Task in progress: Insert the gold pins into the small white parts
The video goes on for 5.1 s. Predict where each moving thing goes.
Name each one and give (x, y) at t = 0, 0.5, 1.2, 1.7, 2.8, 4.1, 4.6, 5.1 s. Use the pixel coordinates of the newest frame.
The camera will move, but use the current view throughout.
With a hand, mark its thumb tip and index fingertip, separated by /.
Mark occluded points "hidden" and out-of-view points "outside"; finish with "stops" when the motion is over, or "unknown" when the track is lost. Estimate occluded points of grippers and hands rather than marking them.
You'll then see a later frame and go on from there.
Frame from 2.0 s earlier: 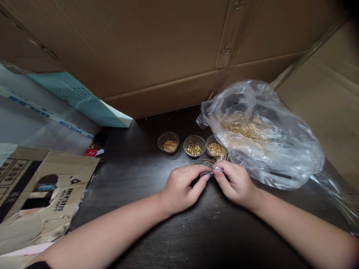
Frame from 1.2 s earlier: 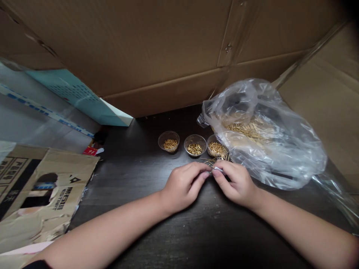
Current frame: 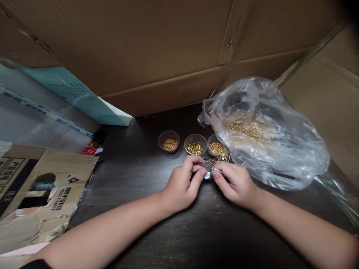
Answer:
left hand: (204, 172)/(204, 165) (205, 172)/(205, 167) (211, 174)/(211, 178) (209, 178)/(211, 179) (208, 178)/(210, 176) (206, 171)/(207, 174) (206, 172)/(209, 174) (205, 175)/(207, 173)
right hand: (213, 172)/(213, 178) (213, 173)/(213, 179) (214, 171)/(214, 178) (212, 171)/(214, 177) (211, 170)/(212, 175) (209, 174)/(217, 184) (210, 174)/(219, 183) (211, 173)/(225, 184)

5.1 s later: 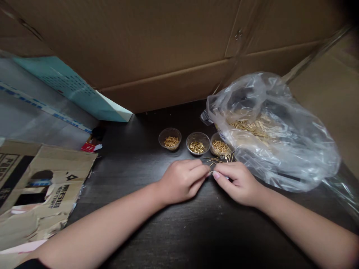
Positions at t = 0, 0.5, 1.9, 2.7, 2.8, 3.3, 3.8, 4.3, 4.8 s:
small white plastic part: (215, 173) (214, 174) (211, 178) (212, 179) (211, 180) (212, 178) (213, 177) (211, 173) (214, 174)
left hand: (207, 175)/(209, 173) (205, 174)/(207, 176) (206, 177)/(203, 183) (199, 177)/(201, 185) (198, 178)/(202, 184) (199, 178)/(202, 185) (205, 176)/(211, 171) (203, 176)/(208, 172) (206, 174)/(211, 166)
right hand: (214, 173)/(229, 185) (213, 175)/(224, 186) (212, 178)/(218, 187) (214, 180)/(218, 189) (213, 180)/(219, 190) (215, 182)/(216, 188) (213, 176)/(215, 182) (212, 174)/(211, 177) (213, 176)/(216, 183)

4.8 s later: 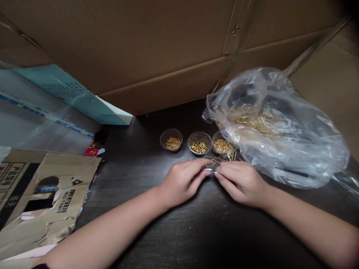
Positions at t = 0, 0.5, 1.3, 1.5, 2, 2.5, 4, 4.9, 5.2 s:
left hand: (209, 174)/(214, 165) (211, 172)/(211, 173) (216, 175)/(217, 178) (215, 176)/(216, 178) (215, 175)/(213, 179) (217, 172)/(211, 174) (210, 172)/(212, 174) (210, 174)/(210, 179) (205, 177)/(206, 183)
right hand: (217, 175)/(219, 183) (219, 174)/(225, 184) (220, 173)/(222, 181) (217, 172)/(219, 179) (216, 174)/(218, 184) (214, 167)/(221, 182) (215, 170)/(218, 181) (220, 172)/(221, 182) (217, 174)/(223, 185)

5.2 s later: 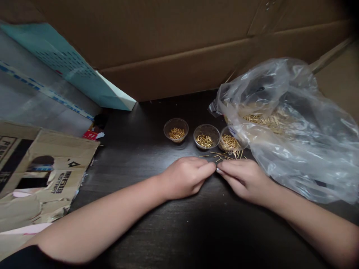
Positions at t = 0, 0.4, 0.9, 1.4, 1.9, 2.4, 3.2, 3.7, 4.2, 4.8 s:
small white plastic part: (214, 170) (214, 171) (213, 165) (214, 164) (214, 163) (216, 167) (216, 167) (212, 163) stops
small white plastic part: (219, 170) (219, 172) (220, 166) (220, 166) (223, 166) (222, 164) (224, 163) (224, 164) (225, 164) (227, 161)
left hand: (208, 172)/(208, 178) (212, 172)/(206, 179) (213, 168)/(214, 170) (211, 168)/(220, 165) (213, 168)/(220, 157) (216, 171)/(214, 170) (215, 171)/(214, 168) (213, 165)/(214, 166) (214, 166)/(217, 166) (217, 166)/(218, 170)
right hand: (221, 171)/(227, 182) (223, 171)/(223, 181) (220, 167)/(222, 177) (220, 168)/(218, 175) (221, 167)/(216, 169) (222, 166)/(219, 171) (221, 167)/(218, 171) (223, 166)/(216, 167) (224, 165)/(219, 167) (227, 162)/(225, 161)

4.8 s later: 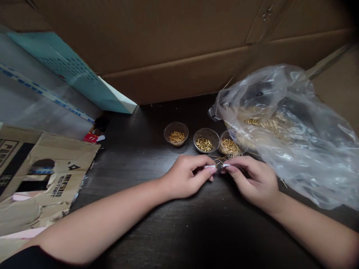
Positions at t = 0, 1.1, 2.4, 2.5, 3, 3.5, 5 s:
small white plastic part: (227, 166) (225, 168) (227, 169) (226, 170) (225, 167) (222, 170) (220, 169)
right hand: (227, 167)/(224, 165) (224, 169)/(220, 170) (223, 170)/(222, 172) (222, 169)/(221, 172) (222, 168)/(220, 171) (221, 171)/(218, 173) (217, 173)/(211, 167)

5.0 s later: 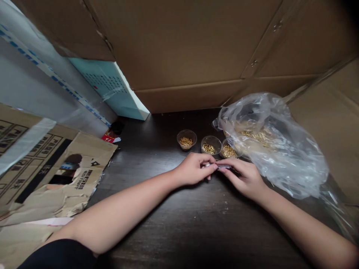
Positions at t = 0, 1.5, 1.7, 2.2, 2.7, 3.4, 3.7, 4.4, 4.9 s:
small white plastic part: (211, 165) (220, 173) (219, 173) hidden hidden (223, 176) (223, 174) (219, 173) (220, 174)
small white plastic part: (224, 167) (230, 175) (230, 175) (225, 180) (228, 181) (230, 182) (233, 178) (231, 177) (230, 174)
gold pin: hidden hidden hidden hidden hidden (226, 179) (230, 176) (227, 175) (227, 172)
left hand: (220, 167)/(218, 171) (222, 175)/(223, 176) (222, 175)/(224, 177) (223, 179)/(222, 181) (224, 181)/(225, 183) (223, 178)/(228, 178) (224, 175)/(228, 175) (224, 176)/(223, 182) (223, 178)/(223, 183)
right hand: (221, 169)/(216, 165) (225, 175)/(224, 173) (224, 176)/(225, 175) (225, 177)/(225, 190) (226, 179)/(228, 196) (228, 181)/(228, 193) (232, 177)/(232, 191) (228, 174)/(229, 190) (228, 173)/(227, 186)

